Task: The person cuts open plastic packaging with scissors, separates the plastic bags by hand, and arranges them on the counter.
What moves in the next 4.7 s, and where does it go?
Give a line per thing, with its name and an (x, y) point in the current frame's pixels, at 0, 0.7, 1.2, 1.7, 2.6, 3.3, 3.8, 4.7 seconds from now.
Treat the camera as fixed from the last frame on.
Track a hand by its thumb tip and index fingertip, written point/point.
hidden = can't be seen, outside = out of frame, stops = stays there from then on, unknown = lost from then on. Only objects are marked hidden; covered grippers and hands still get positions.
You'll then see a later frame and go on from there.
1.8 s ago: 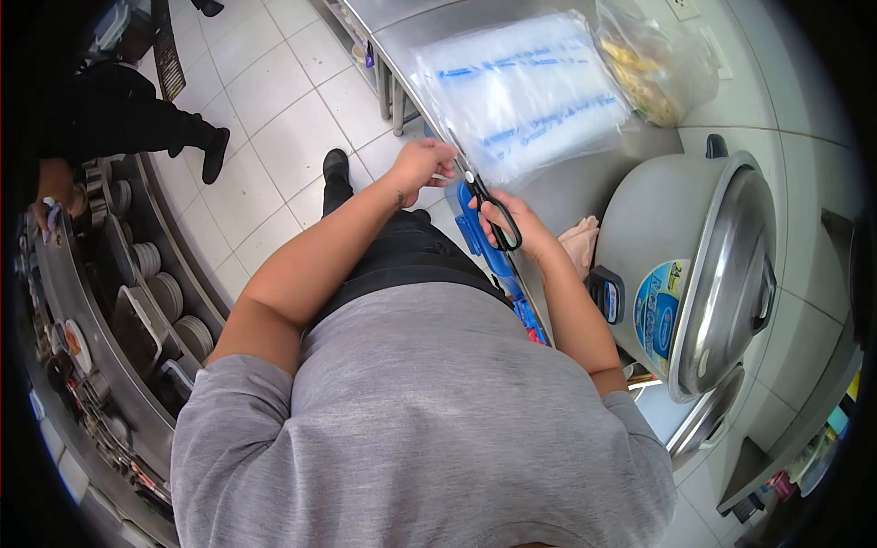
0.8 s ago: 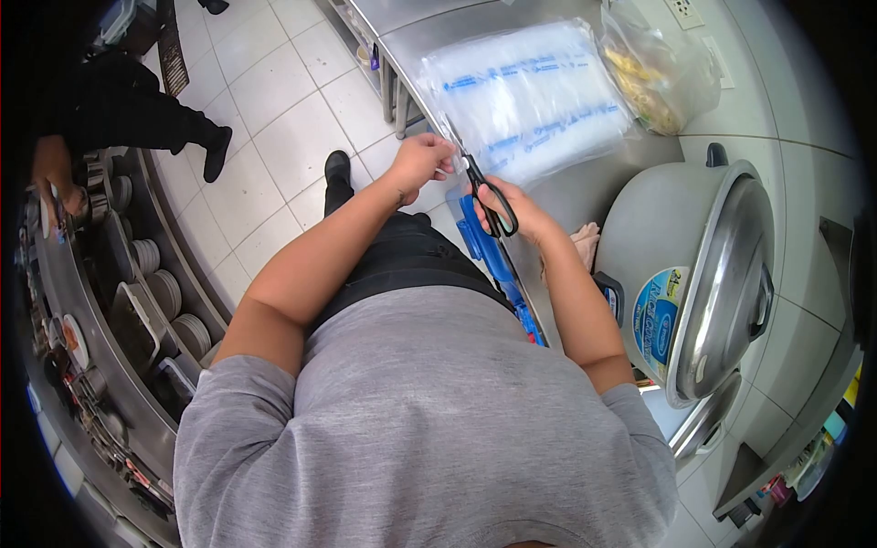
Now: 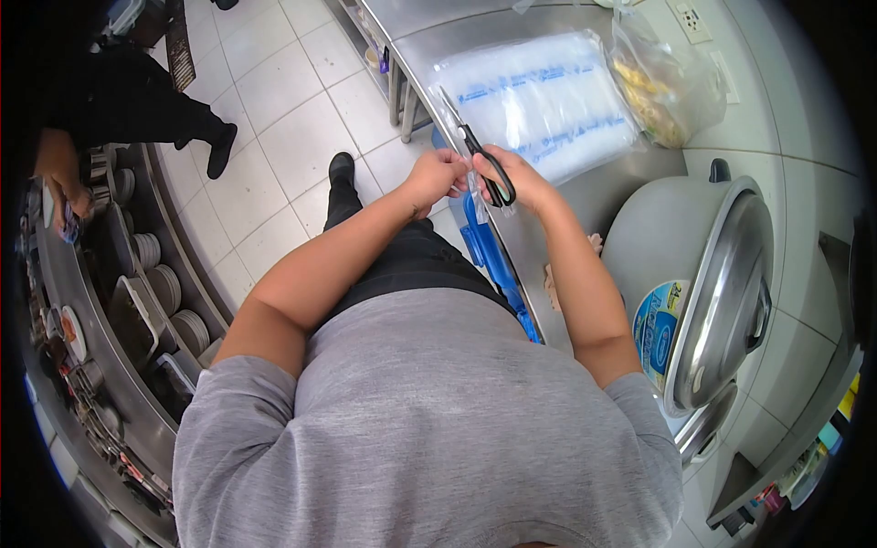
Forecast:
black-handled kitchen scissors: (474, 145) (459, 82) (554, 154) (575, 219) (610, 181) (555, 95) stops
long wrapped pack of blue-striped plastic bags: (537, 111) (548, 102) (548, 102) (548, 98) (562, 80) stops
thin clear strip of plastic wrapper: (466, 185) (438, 198) outside (538, 19) (538, 19) (538, 19) (538, 19) outside
left hand: (468, 167)/(465, 170) (437, 178)/(436, 183) outside (521, 88)/(554, 78) (516, 23)/outside outside outside outside
right hand: (471, 155)/(475, 170) (449, 88)/(455, 105) (535, 157)/(553, 157) (556, 200)/(575, 224) (591, 170)/(611, 183) (551, 74)/(575, 92) (585, 236)/(611, 226) outside

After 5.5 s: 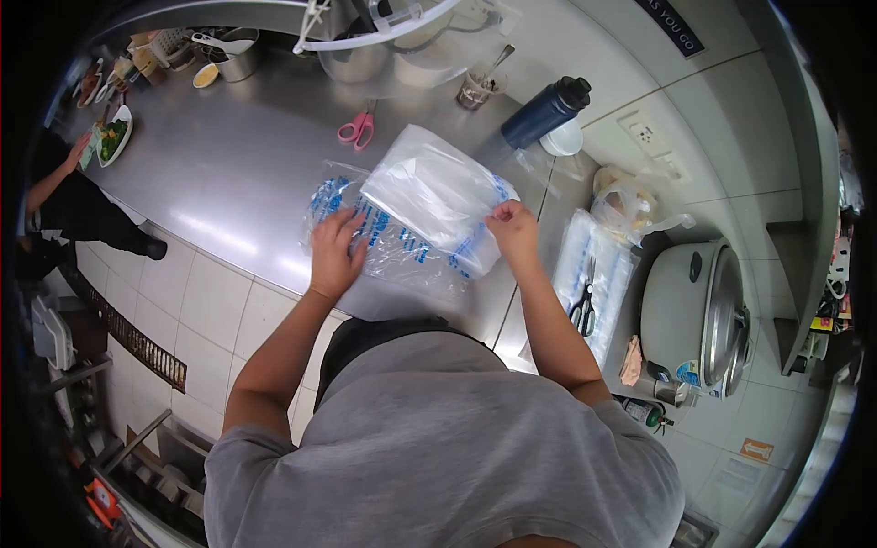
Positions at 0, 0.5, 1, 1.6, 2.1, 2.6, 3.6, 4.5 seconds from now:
single clear plastic bag with blue print: (436, 195) (419, 258) (369, 237) (537, 246) (614, 187) (496, 205) (494, 238) (497, 243)
left hand: (367, 242)/(360, 212) (401, 247)/(405, 250) (328, 229)/(311, 244) (544, 212)/(569, 209) (559, 148)/(600, 149) (440, 225)/(428, 232) (470, 291)/(467, 282) (486, 315)/(483, 293)
right hand: (489, 220)/(495, 211) (434, 245)/(438, 230) (430, 210)/(431, 199) (586, 259)/(616, 237) (644, 278)/(654, 262) (545, 281)/(557, 262) (576, 301)/(593, 281) (588, 314)/(602, 300)

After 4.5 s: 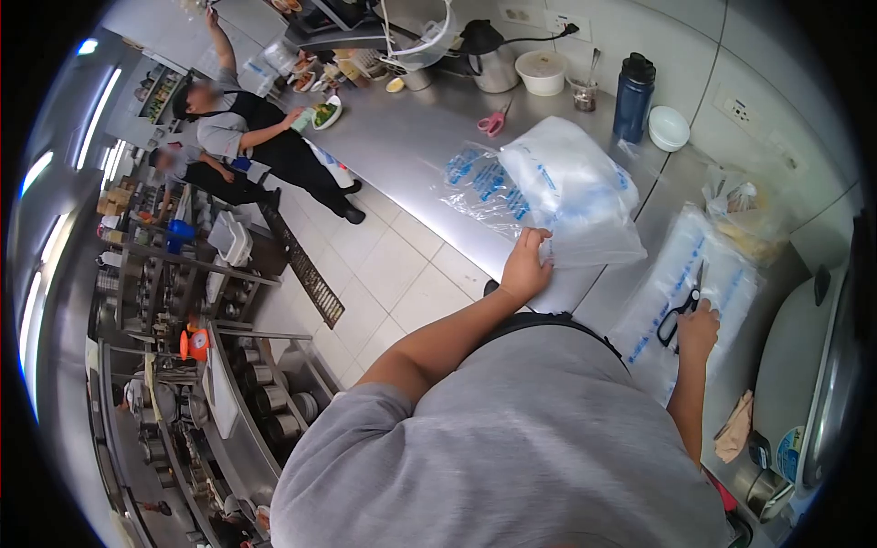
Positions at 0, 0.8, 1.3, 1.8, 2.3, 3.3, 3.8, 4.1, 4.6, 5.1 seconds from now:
black-handled kitchen scissors: (689, 300) (698, 298) (583, 188) (560, 147) (562, 147) (625, 217) (603, 273) (598, 284) (592, 273) (596, 267)
single clear plastic bag with blue print: (575, 203) (570, 204) (538, 221) (538, 214) (539, 222) (556, 207) (549, 227) (543, 225) (547, 223) (551, 220)
left hand: (550, 263)/(546, 236) (539, 246)/(528, 227) (497, 235)/(499, 220) (490, 235)/(492, 237) (490, 267)/(484, 265) (543, 280)/(560, 253) (545, 284)/(556, 259) (545, 284)/(555, 259) unknown
right hand: (684, 319)/(704, 307) (685, 312)/(704, 291) (578, 221)/(586, 179) (568, 173)/(572, 145) (570, 172)/(573, 144) (609, 229)/(630, 207) (586, 294)/(610, 270) (577, 311)/(602, 283) (574, 308)/(597, 279) (581, 301)/(603, 273)

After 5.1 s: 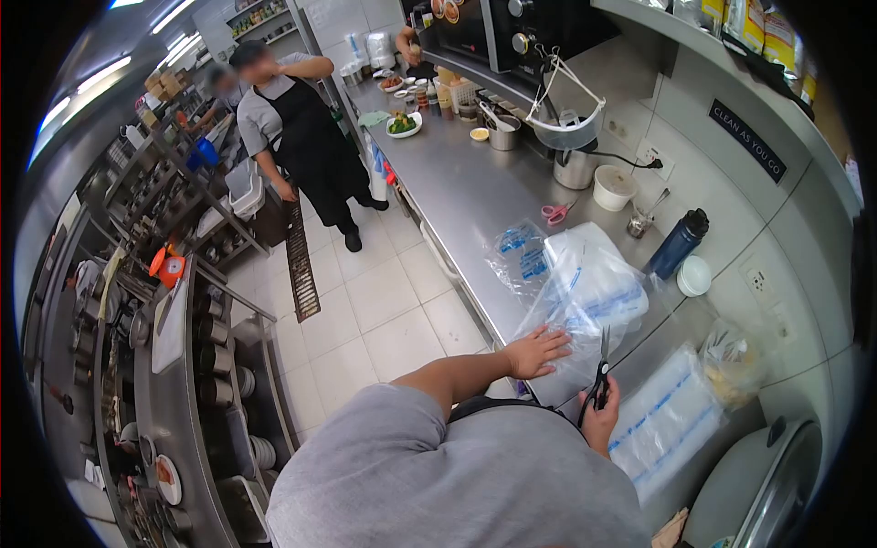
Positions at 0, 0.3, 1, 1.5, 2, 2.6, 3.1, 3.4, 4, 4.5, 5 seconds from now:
black-handled kitchen scissors: (603, 371) (595, 364) (595, 369) (635, 379) (625, 360) (652, 383) (628, 371) (628, 365) (610, 414) (632, 376) (639, 374)
single clear plastic bag with blue print: (578, 319) (577, 317) (581, 329) (583, 338) (597, 322) (597, 329) (599, 308) (604, 321) (597, 316) (603, 319) (588, 322)
right hand: (582, 394)/(607, 378) (576, 390)/(601, 371) (575, 396)/(601, 376) (609, 386)/(644, 376) (611, 386)/(631, 371) (631, 402)/(651, 390) (614, 380)/(633, 373) (611, 377)/(630, 372) (624, 424)/(584, 417) (615, 378)/(637, 372) (614, 384)/(634, 375)

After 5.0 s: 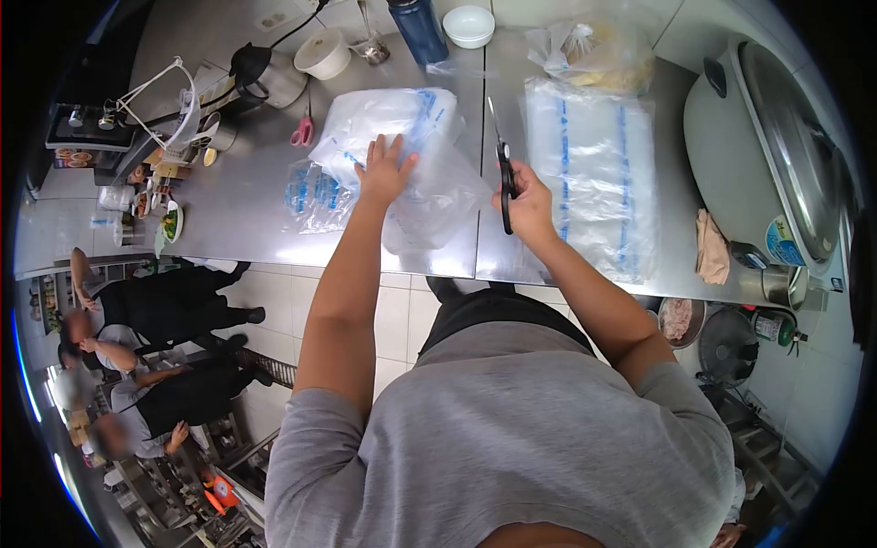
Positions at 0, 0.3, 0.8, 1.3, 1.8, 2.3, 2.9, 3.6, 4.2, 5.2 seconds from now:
black-handled kitchen scissors: (504, 162) (519, 167) (491, 168) (466, 184) (485, 166) (461, 153) (470, 164) (536, 227) (495, 247) (503, 247)
single clear plastic bag with blue print: (408, 178) (413, 177) (407, 181) (400, 182) (401, 180) (401, 183) (398, 192) (388, 191) stops
left hand: (414, 157)/(399, 138) (449, 194)/(431, 166) (442, 226)/(439, 222) (427, 231)/(424, 226) (418, 241)/(416, 236) (425, 253)/(417, 243) (463, 232)/(476, 233) (459, 213)/(466, 215) (468, 207)/(472, 211) (479, 230)/(474, 198)
right hand: (492, 197)/(501, 167) (505, 199)/(518, 171) (500, 194)/(501, 164) (484, 207)/(480, 182) (481, 195)/(492, 169) (461, 182)/(468, 160) (476, 198)/(477, 173) (537, 237)/(523, 235) (528, 244)/(481, 273) (507, 260)/(497, 274)

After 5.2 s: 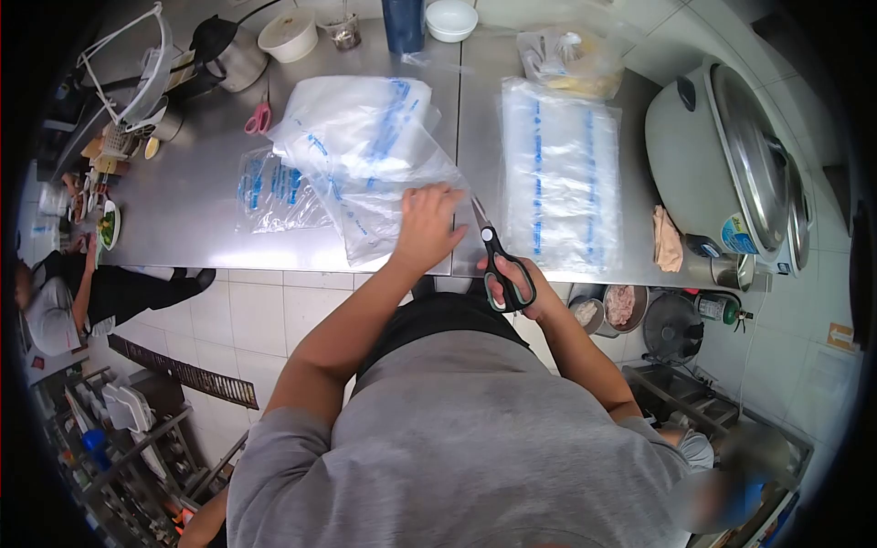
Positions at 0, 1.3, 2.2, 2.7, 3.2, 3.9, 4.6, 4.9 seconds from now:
black-handled kitchen scissors: (491, 242) (503, 237) (523, 233) (456, 200) (498, 176) (665, 236) (649, 301) (642, 317)
single clear plastic bag with blue print: (377, 178) (399, 198) (368, 181) (402, 180) (382, 146) (676, 320) hidden hidden
left hand: (462, 225)/(461, 193) (383, 231)/(351, 199) (292, 178)/(298, 180) (318, 176)/(330, 163) (290, 156)/(303, 154) (709, 295)/(709, 283) (651, 313)/(639, 310) (636, 344)/(640, 323)
right hand: (498, 255)/(482, 270) (535, 237)/(484, 256) (513, 270)/(509, 248) (419, 225)/(443, 210) (484, 206)/(505, 187) (577, 227)/(584, 215) (766, 333)/(773, 329) (791, 320)/(804, 308)

